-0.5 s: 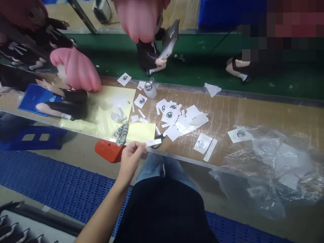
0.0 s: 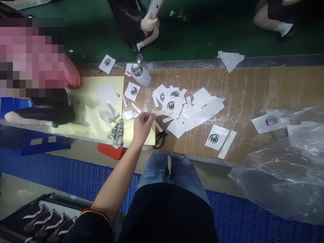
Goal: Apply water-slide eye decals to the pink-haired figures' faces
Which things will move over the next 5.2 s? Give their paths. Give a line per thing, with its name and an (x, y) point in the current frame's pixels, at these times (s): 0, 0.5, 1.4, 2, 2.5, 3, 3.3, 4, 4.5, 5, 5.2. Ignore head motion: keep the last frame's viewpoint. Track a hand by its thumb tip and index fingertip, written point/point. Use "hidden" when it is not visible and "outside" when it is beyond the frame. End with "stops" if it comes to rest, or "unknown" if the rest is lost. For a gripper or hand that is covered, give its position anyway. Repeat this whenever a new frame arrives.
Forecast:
narrow white paper strip: (160, 113) (158, 106) (161, 102) (161, 102) (161, 102) (161, 102) (161, 102) hidden hidden hidden hidden
green eye decal sheet: hidden hidden (202, 106) (197, 109) (197, 109) (222, 99) stops
blank white square sheet: hidden hidden (214, 100) (210, 102) (209, 103) (214, 106) (227, 105) (232, 99) stops
bunch of green eye decals: (172, 104) (172, 104) (172, 104) (172, 104) (172, 104) (172, 104) (172, 104) (171, 105) (182, 109) (185, 101) (185, 101)
green eye decal sheet: hidden hidden hidden hidden hidden hidden hidden hidden (158, 92) (161, 98) (160, 94)
left hand: (154, 112)/(153, 117) (150, 106)/(150, 106) (200, 107)/(199, 112) (197, 107)/(191, 115) (195, 107)/(190, 114) (210, 115)/(217, 117) (191, 110)/(192, 107) (171, 115)/(162, 103) (180, 113)/(176, 111) (158, 98)/(155, 94) (155, 93)/(153, 92)

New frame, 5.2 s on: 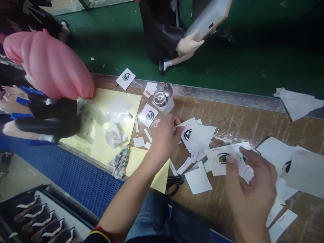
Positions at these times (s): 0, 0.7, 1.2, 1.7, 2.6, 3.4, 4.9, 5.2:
green eye decal sheet: (188, 134) (186, 135) (184, 129) (187, 129) (177, 129) (180, 132) outside hidden
white backing sheet: (204, 137) (200, 144) (210, 147) (221, 149) (236, 159) (224, 142) hidden hidden
left hand: (180, 127)/(179, 127) (182, 124)/(176, 121) (175, 119)/(171, 116) (180, 120)/(171, 118) (172, 121)/(173, 128) (176, 124)/(177, 129) (265, 221)/(233, 212) unknown
right hand: (228, 159)/(240, 148) (214, 154)/(214, 153) (231, 162)/(239, 166) (237, 160)/(247, 162) (254, 170)/(274, 174) (191, 147)/(195, 139) outside unknown

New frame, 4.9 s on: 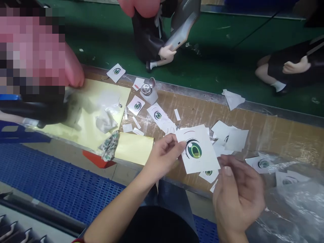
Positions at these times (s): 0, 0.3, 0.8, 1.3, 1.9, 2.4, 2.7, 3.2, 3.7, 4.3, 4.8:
green eye decal sheet: (196, 149) (210, 171) (209, 159) (199, 131) stops
left hand: (190, 141)/(183, 149) (207, 169)/(197, 172) (158, 150)/(159, 154) (153, 128)/(153, 121) (154, 125)/(152, 117) (158, 124)/(154, 115) (159, 124)/(154, 115) stops
right hand: (221, 168)/(230, 158) (232, 191)/(227, 185) (221, 176)/(218, 173) (203, 134)/(213, 133) (162, 113)/(165, 111) (161, 113)/(166, 112) (161, 113)/(165, 116) (159, 112)/(167, 116) (164, 117)/(166, 118) (164, 109)/(165, 108) (167, 100)/(168, 98)

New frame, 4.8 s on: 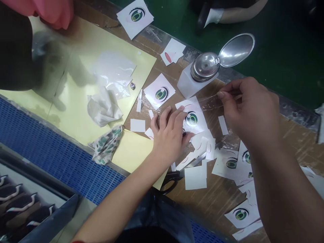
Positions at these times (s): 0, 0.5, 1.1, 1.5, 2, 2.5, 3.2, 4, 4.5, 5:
green eye decal sheet: (192, 119) (192, 119) (192, 119) (192, 125) (198, 141) (211, 148) (250, 170) hidden hidden hidden
clear transfer film: (208, 103) (209, 105) (214, 139) hidden hidden hidden hidden hidden hidden hidden
white rectangular paper piece: hidden hidden hidden hidden hidden (197, 123) (176, 140) stops
left hand: (190, 131)/(185, 115) (191, 131)/(185, 110) (188, 131)/(190, 120) (193, 125)/(189, 125) (193, 120)/(201, 119) (183, 124)/(184, 129) (234, 172)/(218, 171) unknown
right hand: (220, 94)/(221, 92) (223, 100)/(220, 97) (218, 151)/(217, 146) (203, 143)/(213, 138) (206, 145)/(213, 142) (223, 146)/(225, 144) (242, 185)/(251, 189) unknown

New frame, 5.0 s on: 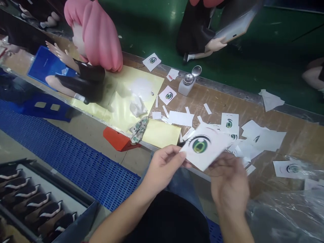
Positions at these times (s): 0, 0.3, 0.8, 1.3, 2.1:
black-handled scissors: (183, 142) (186, 140) (192, 142) (190, 144) (199, 145)
green eye decal sheet: (202, 145) (155, 137) (156, 139) (163, 133) (163, 136)
small yellow pad: (161, 134) (161, 134) (171, 144) (157, 135) (157, 135)
left hand: (190, 151)/(187, 156) (150, 142)/(147, 142) (149, 141)/(149, 143) (158, 137)/(158, 135) (157, 139)/(156, 137)
right hand: (234, 154)/(210, 156) (176, 147)/(182, 147) (186, 152)/(192, 151) (183, 151)/(190, 151) (197, 153)/(196, 151)

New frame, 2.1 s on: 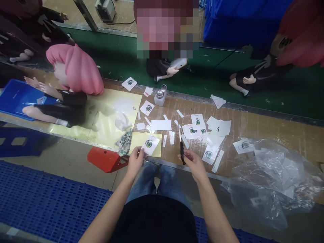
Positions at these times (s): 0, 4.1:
black-handled scissors: (181, 145) (189, 165)
green eye decal sheet: (150, 144) (182, 137)
left hand: (145, 147)/(145, 147) (182, 134)/(179, 134)
right hand: (180, 152)/(180, 150) (189, 177)/(183, 174)

